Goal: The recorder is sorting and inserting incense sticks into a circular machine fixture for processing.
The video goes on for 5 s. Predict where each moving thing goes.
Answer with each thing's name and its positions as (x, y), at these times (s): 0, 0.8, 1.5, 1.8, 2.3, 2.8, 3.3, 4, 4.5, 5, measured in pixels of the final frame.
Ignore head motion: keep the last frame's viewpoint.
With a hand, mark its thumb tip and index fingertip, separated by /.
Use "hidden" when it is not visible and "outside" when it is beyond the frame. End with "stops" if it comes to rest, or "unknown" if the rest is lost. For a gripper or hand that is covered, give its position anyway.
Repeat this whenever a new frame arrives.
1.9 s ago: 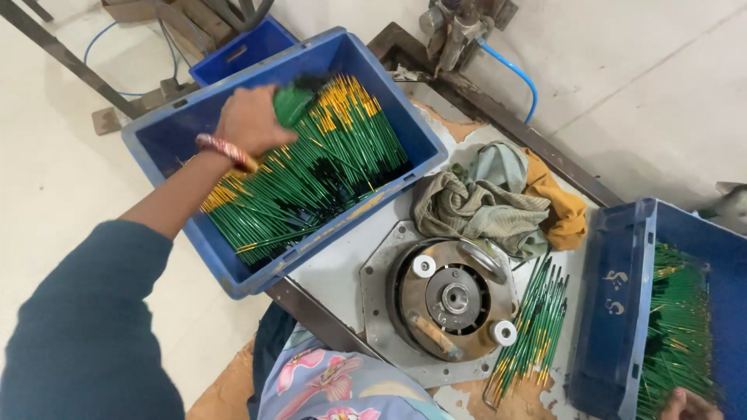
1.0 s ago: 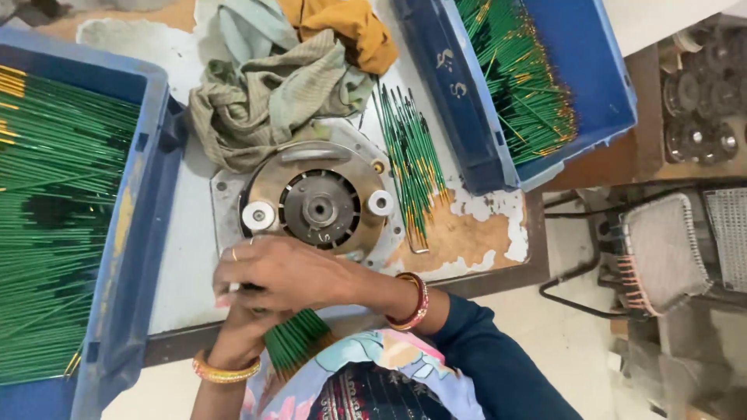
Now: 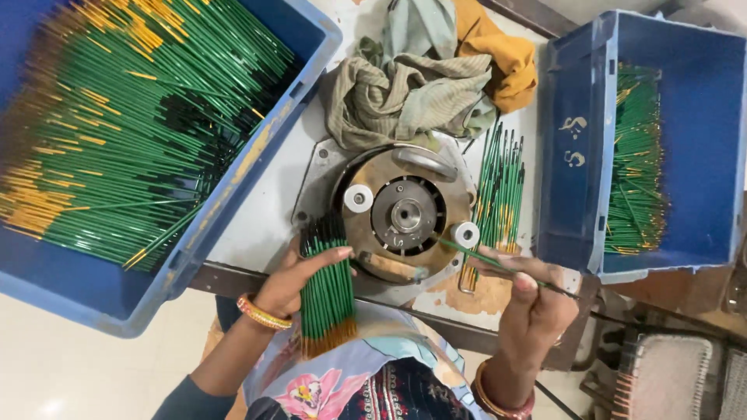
large bundle of green sticks with yellow and black ends: (327, 289) (350, 280) (358, 273) (340, 298) (348, 274) (335, 299) (344, 271) (348, 278) (332, 292) (341, 274)
small bunch of green sticks: (496, 264) (428, 266) (404, 262) (435, 222) (395, 264) (430, 226) (474, 233) (451, 257) (434, 227) (433, 226)
left hand: (341, 253)/(345, 249) (380, 280)/(379, 234) (376, 278)/(373, 230) (361, 273)/(354, 250) (372, 277)/(373, 245) (351, 278)/(348, 258) (377, 264)/(365, 227) (380, 279)/(384, 242) (353, 277)/(348, 260) (372, 265)/(366, 245)
right hand: (524, 272)/(507, 259) (446, 270)/(441, 268) (395, 269)/(401, 248) (442, 241)/(446, 219) (399, 274)/(402, 258) (430, 237)/(429, 217) (471, 237)/(468, 219) (434, 264)/(437, 245) (433, 239)/(427, 219) (439, 247)/(445, 219)

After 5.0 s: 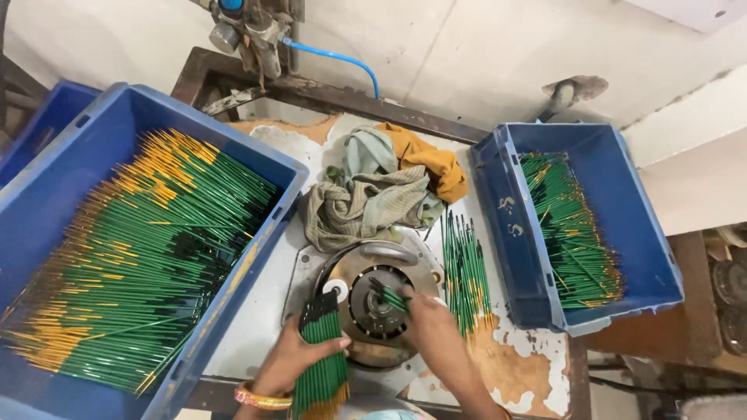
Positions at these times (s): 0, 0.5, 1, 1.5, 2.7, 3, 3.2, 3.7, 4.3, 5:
large bundle of green sticks with yellow and black ends: (321, 359) (319, 364) (304, 364) (319, 354) (302, 360) (325, 356) (309, 356) (317, 361) (301, 357) (298, 350)
small bunch of green sticks: (396, 300) (390, 327) (383, 295) (410, 321) (383, 302) (367, 347) (392, 299) (382, 328) (381, 308) (386, 302)
left hand: (348, 345)/(342, 328) (335, 359)/(311, 323) (323, 360)/(318, 342) (341, 352)/(321, 310) (319, 360)/(312, 341) (345, 368)/(346, 332) (331, 344)/(324, 330) (336, 363)/(323, 323) (320, 359)/(316, 336) (320, 346)/(311, 334)
right hand: (405, 318)/(404, 292) (376, 328)/(373, 308) (395, 310)/(393, 284) (399, 332)/(398, 322) (386, 312)/(381, 290) (359, 361)/(369, 345) (410, 316)/(404, 296) (367, 337)/(371, 320) (391, 311)/(384, 296) (393, 312)/(392, 291)

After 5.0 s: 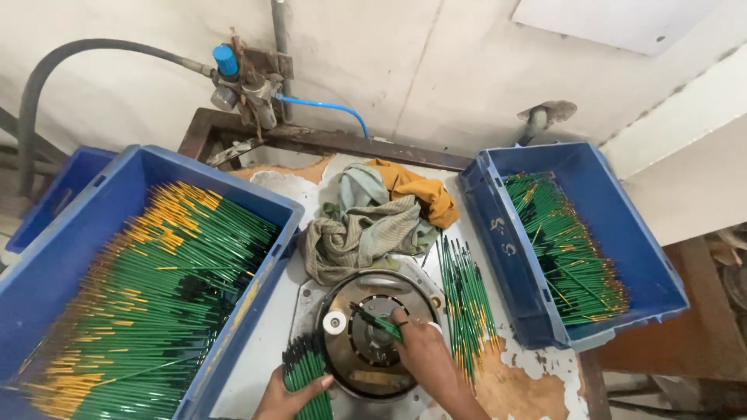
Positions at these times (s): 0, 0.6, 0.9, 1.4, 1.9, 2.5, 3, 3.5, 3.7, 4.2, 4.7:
large bundle of green sticks with yellow and black ends: (306, 385) (312, 372) (306, 395) (323, 376) (316, 387) (305, 392) (317, 373) (312, 388) (330, 379) (305, 393) (330, 387)
small bunch of green sticks: (389, 328) (414, 326) (383, 324) (415, 326) (384, 337) (380, 328) (418, 330) (386, 338) (365, 375) (382, 332) (375, 385)
left hand: (328, 379)/(319, 368) (337, 366)/(319, 352) (321, 391)/(318, 376) (348, 383)/(327, 346) (337, 399)/(331, 373) (324, 386)/(320, 376) (343, 377)/(332, 355) (332, 389)/(326, 369) (348, 393)/(347, 351) (323, 390)/(318, 375) (353, 412)/(357, 378)
right hand: (397, 338)/(394, 317) (408, 336)/(411, 317) (393, 334)/(390, 317) (398, 329)/(411, 325) (371, 349)/(373, 336) (390, 341)/(386, 315) (396, 331)/(409, 328) (383, 346)/(382, 329) (370, 383)/(370, 365) (392, 341)/(386, 325) (364, 401)/(376, 386)

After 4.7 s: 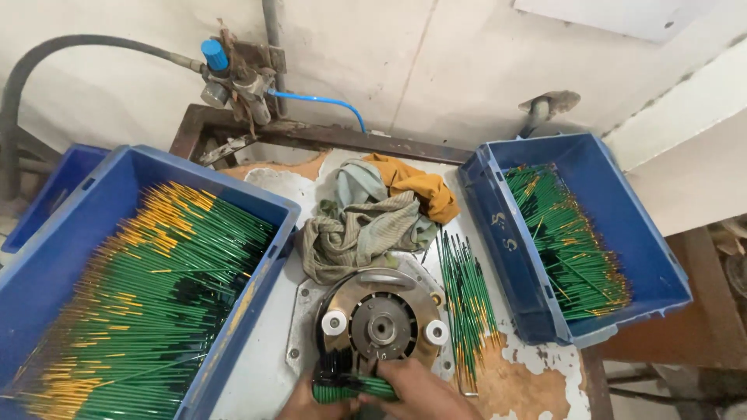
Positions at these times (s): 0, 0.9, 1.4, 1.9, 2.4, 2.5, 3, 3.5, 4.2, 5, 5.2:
large bundle of green sticks with yellow and black ends: (330, 387) (330, 382) (303, 387) (314, 370) (312, 384) (323, 378) (307, 386) (316, 366) (328, 382) (324, 381) (316, 371)
small bunch of green sticks: (375, 386) (368, 379) (379, 328) (399, 323) (376, 345) (363, 376) (380, 332) (407, 333) (368, 380) (361, 377) (400, 327)
left hand: (353, 412)/(357, 378) (354, 394)/(350, 358) (322, 389)/(317, 373) (343, 375)/(334, 359) (342, 388)/(330, 362) (349, 388)/(343, 355) (321, 389)/(317, 373) (345, 380)/(335, 356) (349, 391)/(346, 349) (343, 373)/(339, 350) (342, 378)/(335, 361)
right hand: (364, 403)/(376, 387) (379, 389)/(372, 362) (390, 339)/(386, 320) (410, 338)/(409, 306) (374, 365)/(373, 335) (358, 394)/(354, 362) (391, 346)/(387, 315) (399, 343)/(401, 321) (373, 393)/(373, 374) (363, 398)/(357, 359) (410, 346)/(406, 311)

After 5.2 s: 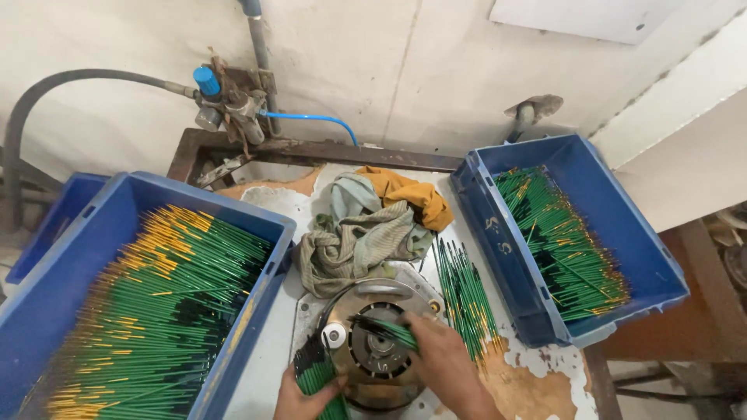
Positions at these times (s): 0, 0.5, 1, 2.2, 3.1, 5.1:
large bundle of green sticks with yellow and black ends: (319, 383) (312, 392) (312, 382) (312, 393) (334, 411) (288, 409)
small bunch of green sticks: (398, 334) (378, 349) (382, 341) (375, 360) (401, 348) (561, 279)
left hand: (344, 389)/(337, 372) (337, 401)/(330, 380) (337, 386)/(328, 365) (340, 405)/(330, 382) (348, 397)/(341, 375) (304, 414)/(302, 402)
right hand: (409, 352)/(403, 317) (374, 363)/(375, 340) (395, 352)/(388, 323) (370, 381)/(369, 346) (378, 359)/(380, 348) (556, 284)/(551, 266)

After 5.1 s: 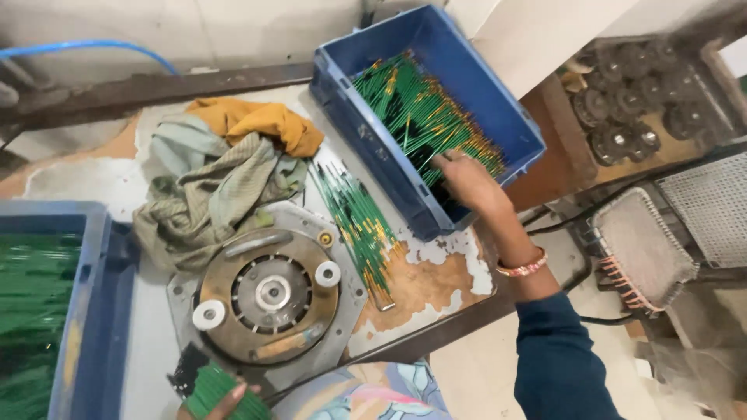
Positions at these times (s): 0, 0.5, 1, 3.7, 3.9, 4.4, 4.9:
large bundle of green sticks with yellow and black ends: (219, 394) outside (230, 410) hidden outside (233, 419) (226, 394)
a few green sticks: hidden (281, 353) (301, 287) hidden (332, 271) (296, 279) (323, 294)
left hand: (238, 392)/(234, 380) (252, 408)/(246, 394) (241, 392)/(243, 380) unknown
right hand: (446, 181)/(438, 165) (298, 319)/(299, 322) (296, 294)/(299, 288) (331, 301)/(336, 290) (340, 271)/(341, 267) (299, 286)/(299, 275) (318, 311)/(307, 304)

